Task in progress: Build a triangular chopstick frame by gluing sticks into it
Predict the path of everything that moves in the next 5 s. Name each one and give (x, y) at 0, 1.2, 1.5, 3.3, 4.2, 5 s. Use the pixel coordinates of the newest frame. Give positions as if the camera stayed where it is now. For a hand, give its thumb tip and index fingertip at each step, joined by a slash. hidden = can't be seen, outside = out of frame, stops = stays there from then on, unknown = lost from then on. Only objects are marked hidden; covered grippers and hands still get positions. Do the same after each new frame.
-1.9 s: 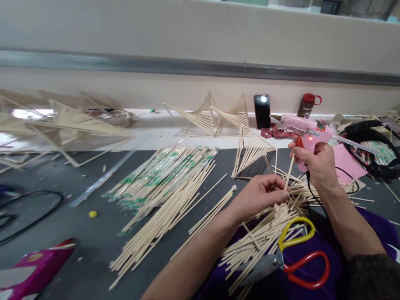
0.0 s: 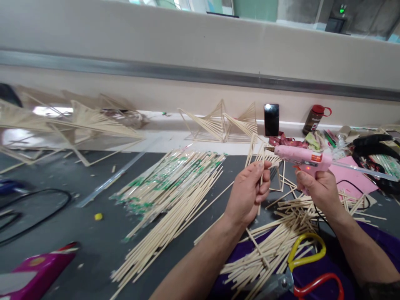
pink hot glue gun: (306, 159) (313, 152) (322, 144) hidden (348, 171) (348, 171)
single wooden chopstick: (262, 179) (257, 179) (261, 178) (267, 179) (247, 159) (252, 157)
left hand: (271, 163)/(270, 166) (265, 164)/(265, 165) (269, 166)/(268, 165) (278, 169)/(276, 169) (259, 149)/(257, 154) (249, 159)/(250, 163)
right hand: (295, 172)/(300, 187) (307, 162)/(297, 170) (325, 148)/(311, 148) unknown

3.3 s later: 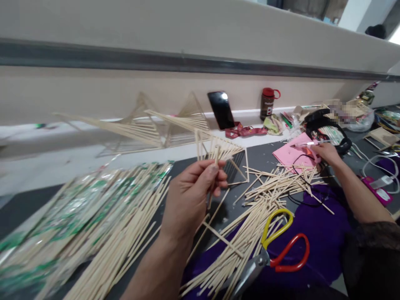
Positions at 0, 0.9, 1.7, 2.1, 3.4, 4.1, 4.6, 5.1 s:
single wooden chopstick: (212, 180) (180, 164) (202, 158) stops
left hand: (224, 166)/(224, 165) (191, 150)/(196, 155) (197, 162)/(201, 165) (201, 159)/(205, 162) stops

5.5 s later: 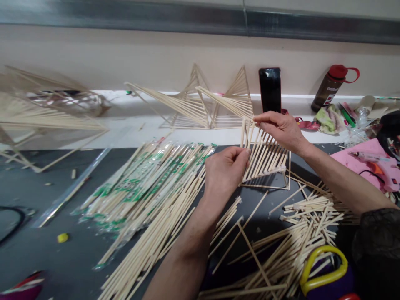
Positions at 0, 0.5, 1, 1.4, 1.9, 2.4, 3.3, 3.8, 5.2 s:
right hand: (258, 124)/(251, 123) (260, 124)/(252, 124) (260, 122)/(253, 126) (263, 121)/(255, 128) (270, 114)/(264, 116) (261, 128)/(254, 127) (277, 122)/(281, 130) (297, 117)/(298, 123) (263, 121)/(257, 118)

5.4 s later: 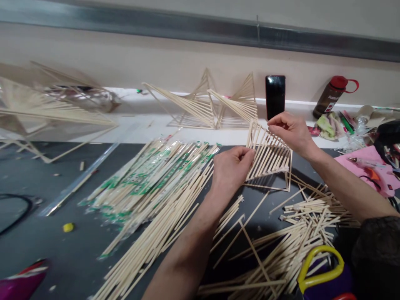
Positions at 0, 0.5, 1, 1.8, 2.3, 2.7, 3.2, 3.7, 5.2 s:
left hand: (251, 151)/(253, 159) (252, 151)/(255, 157) (250, 152)/(254, 161) (250, 154)/(254, 163) (250, 156)/(253, 164) (240, 169)/(242, 176) (242, 175)/(243, 182) (246, 177)/(245, 181) (247, 176)/(244, 184)
right hand: (270, 127)/(268, 128) (262, 141)/(257, 143) (260, 142)/(254, 146) (260, 142)/(255, 146) (261, 140)/(255, 145) (261, 140)/(255, 145) (262, 139)/(256, 143) (261, 140)/(255, 144) (260, 137)/(258, 137)

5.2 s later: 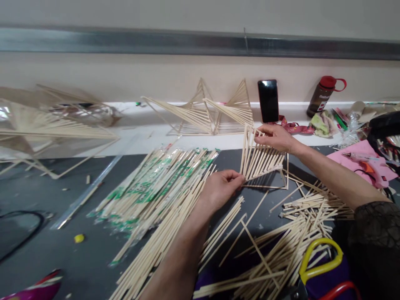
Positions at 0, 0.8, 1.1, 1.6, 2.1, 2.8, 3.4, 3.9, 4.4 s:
left hand: (245, 178)/(243, 186) (243, 178)/(244, 186) (244, 178)/(243, 186) (243, 178)/(243, 187) (243, 178)/(241, 187) (241, 165)/(241, 152) (251, 166)/(253, 160) (252, 166)/(254, 163) (252, 166)/(253, 164)
right hand: (255, 140)/(254, 139) (255, 143)/(255, 141) (255, 143)/(255, 142) (255, 143)/(256, 141) (255, 143)/(256, 142) (269, 131)/(267, 126) (314, 165)/(309, 154) (321, 181)/(317, 168) (315, 189)/(312, 176)

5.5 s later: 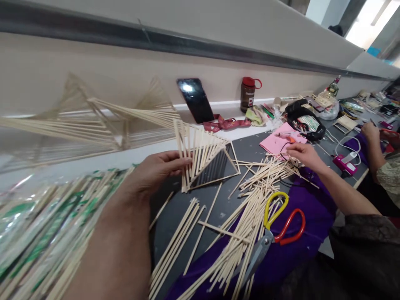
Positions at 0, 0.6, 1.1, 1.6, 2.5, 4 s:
pink hot glue gun: (292, 143) (295, 134) (297, 122) (245, 154) (250, 174) (243, 191)
triangular chopstick frame: (203, 154) (201, 155) (199, 155) (193, 157) (206, 151) (211, 154)
left hand: (198, 162)/(195, 161) (194, 164)/(193, 165) (192, 163)/(190, 164) (192, 163)/(187, 167) (206, 158)/(204, 156) (214, 164)/(210, 162)

